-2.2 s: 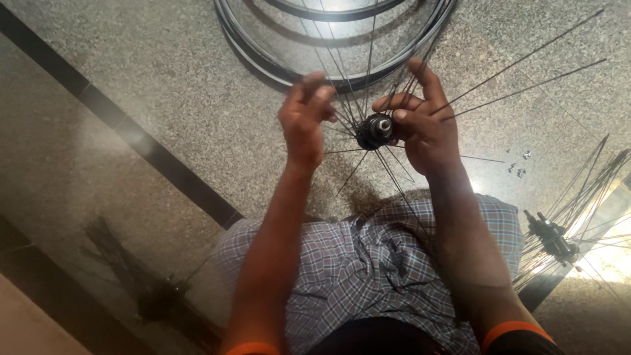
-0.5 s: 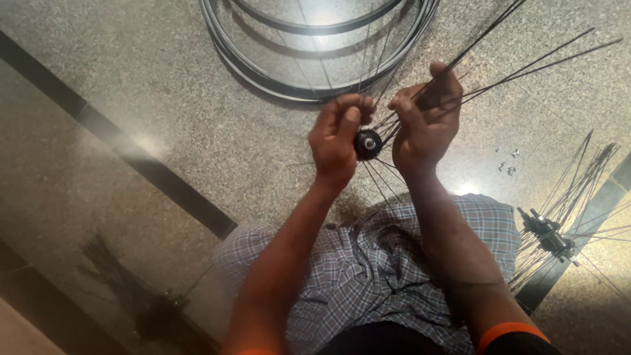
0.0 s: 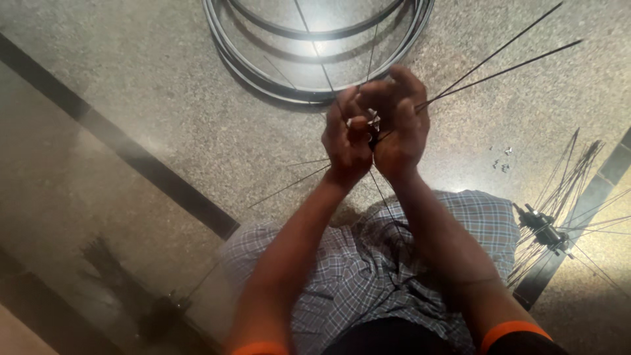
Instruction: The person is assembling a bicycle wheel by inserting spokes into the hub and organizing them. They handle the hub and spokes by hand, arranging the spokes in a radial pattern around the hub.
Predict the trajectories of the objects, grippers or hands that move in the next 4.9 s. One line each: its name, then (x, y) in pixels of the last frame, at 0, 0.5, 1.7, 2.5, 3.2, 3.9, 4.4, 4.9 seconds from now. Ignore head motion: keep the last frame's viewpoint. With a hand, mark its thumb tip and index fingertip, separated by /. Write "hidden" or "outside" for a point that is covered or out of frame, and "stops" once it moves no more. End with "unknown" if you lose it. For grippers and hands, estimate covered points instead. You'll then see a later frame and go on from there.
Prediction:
black bicycle hub with spokes: (372, 128) (369, 136) (376, 126) (369, 122) (362, 108) stops
left hand: (354, 115)/(358, 96) (362, 120)/(365, 119) (393, 146)/(380, 110) (389, 142)/(375, 106) (380, 133)/(367, 92) (383, 135)/(376, 90) stops
right hand: (405, 106)/(394, 71) (402, 133)/(396, 77) (410, 55)/(406, 45) (389, 88)/(414, 39) (383, 88)/(385, 72) (394, 78)/(395, 68) (403, 65)/(418, 26) (389, 68)/(392, 48)

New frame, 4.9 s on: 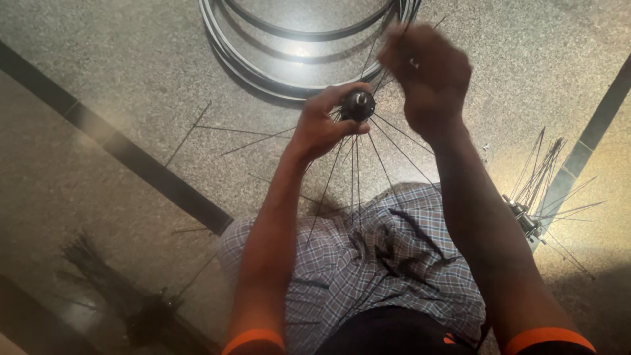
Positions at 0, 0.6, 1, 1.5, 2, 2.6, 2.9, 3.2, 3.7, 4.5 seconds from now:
black bicycle hub with spokes: (358, 105) (349, 93) (349, 95) (360, 103) (365, 106) (359, 97) (358, 96) (356, 95) (361, 92) (351, 95)
left hand: (371, 128)/(367, 90) (365, 116)/(356, 79) (363, 117)/(355, 81) (374, 125)/(368, 90) (381, 130)/(372, 88) (376, 117)/(364, 82) (378, 114)/(360, 82) (376, 113)/(359, 80) (379, 112)/(369, 84) (372, 112)/(353, 86)
right hand: (385, 56)/(388, 37) (365, 181)/(357, 175) (392, 159)/(402, 140) (424, 99)/(426, 81) (379, 102)/(387, 84) (396, 95)/(401, 80) (387, 98)/(384, 87) (384, 110)/(393, 68) (350, 193)/(340, 188) (412, 97)/(402, 99)

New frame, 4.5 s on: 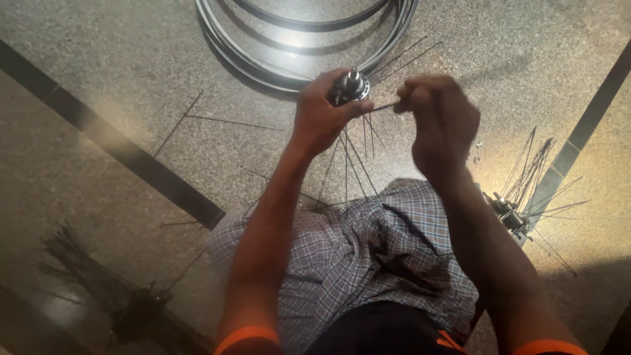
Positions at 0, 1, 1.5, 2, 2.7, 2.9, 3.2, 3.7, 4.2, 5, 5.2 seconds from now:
black bicycle hub with spokes: (352, 87) (364, 100) (368, 119) (378, 120) (353, 122) (348, 137) (348, 143) (342, 105) (352, 114) (350, 130) (349, 127)
left hand: (373, 105)/(355, 78) (374, 123)/(368, 78) (374, 114)/(382, 110) (388, 98)/(379, 88) (356, 90)/(370, 96) (362, 107)/(373, 119) (365, 109)/(378, 121) (333, 69)/(348, 74) (354, 83)/(365, 88) (356, 95)/(369, 106) (353, 97)/(367, 107)
right hand: (416, 91)/(405, 93) (394, 103)/(390, 93) (360, 136)/(364, 119) (361, 127)/(366, 127) (366, 120)/(357, 110) (360, 112)/(345, 108) (366, 100)/(338, 104) (405, 102)/(390, 93) (368, 97)/(368, 87) (365, 99)/(358, 107) (378, 87)/(370, 85)

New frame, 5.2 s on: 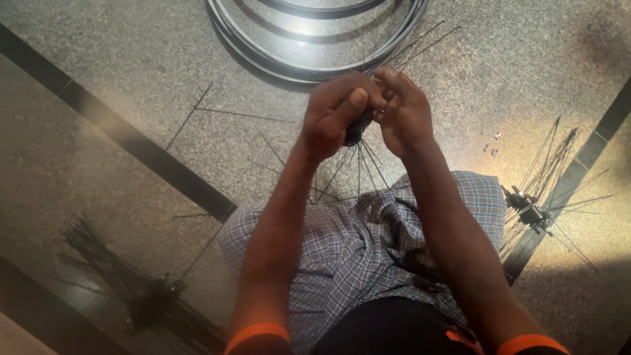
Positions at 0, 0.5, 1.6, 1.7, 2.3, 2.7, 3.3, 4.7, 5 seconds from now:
black bicycle hub with spokes: (356, 126) (358, 120) (355, 98) (356, 98) (364, 103) (398, 117) (379, 150) (366, 133) (375, 129)
left hand: (359, 94)/(375, 104) (360, 84)/(375, 97) (353, 74)/(368, 72) (355, 73)/(368, 72) (359, 80)/(373, 82) (425, 131)/(430, 119) (395, 120)/(368, 101) (378, 107)/(360, 81) (378, 149)/(366, 101)
right hand: (387, 79)/(378, 77) (431, 66)/(427, 48) (412, 79)/(412, 56) (408, 80)/(409, 58) (350, 151)/(329, 164) (419, 102)/(381, 101) (384, 122)/(387, 102) (370, 111)/(394, 87) (387, 111)/(411, 83)

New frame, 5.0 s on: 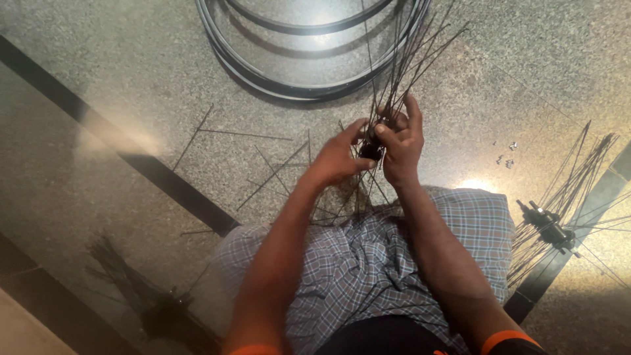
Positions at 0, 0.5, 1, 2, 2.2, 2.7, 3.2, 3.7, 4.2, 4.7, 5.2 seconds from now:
black bicycle hub with spokes: (372, 146) (373, 145) (382, 150) (388, 154) (385, 154) (377, 145) (377, 144) (363, 134) (352, 122) (326, 110) (320, 103)
left hand: (375, 167)/(363, 116) (383, 159)/(371, 133) (395, 173)/(385, 139) (403, 173)/(388, 144) (401, 171)/(386, 145) (393, 161)/(378, 133) (392, 160)/(378, 133) (379, 145)/(363, 123) (371, 131)/(349, 102) (348, 114)/(322, 88) (342, 110)/(313, 79)
right hand: (380, 130)/(410, 96) (384, 136)/(398, 98) (392, 124)/(403, 98) (428, 99)/(426, 94) (413, 105)/(416, 93) (391, 120)/(394, 97) (395, 116)/(397, 100) (378, 121)/(375, 107) (379, 119)/(371, 108) (346, 151)/(346, 127) (338, 155)/(339, 136)

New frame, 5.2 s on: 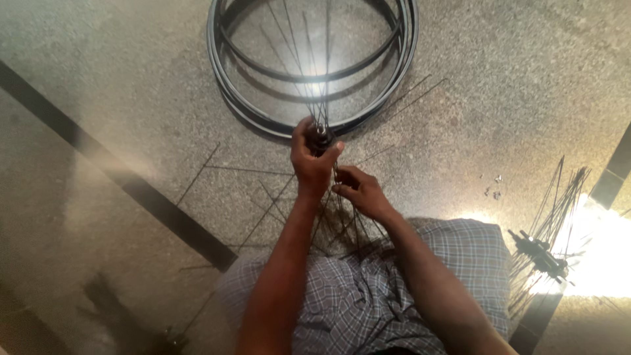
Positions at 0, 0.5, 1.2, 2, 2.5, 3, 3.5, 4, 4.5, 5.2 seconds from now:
black bicycle hub with spokes: (319, 139) (337, 150) (344, 158) (360, 158) (346, 151) (339, 152) (343, 147) (338, 139) (310, 131) (334, 135)
left hand: (340, 145)/(313, 118) (340, 150)/(333, 127) (352, 152)/(345, 130) (373, 171)/(354, 144) (361, 159)/(352, 150) (354, 159)/(342, 142) (358, 154)/(344, 134) (356, 147)/(343, 129) (316, 127)/(315, 116) (348, 140)/(336, 125)
right hand: (335, 187)/(336, 169) (350, 176)/(353, 152) (342, 183)/(351, 152) (357, 171)/(358, 155) (352, 175)/(356, 147) (355, 170)/(359, 151) (352, 170)/(361, 149) (350, 171)/(348, 156) (343, 179)/(341, 171) (347, 172)/(344, 170)

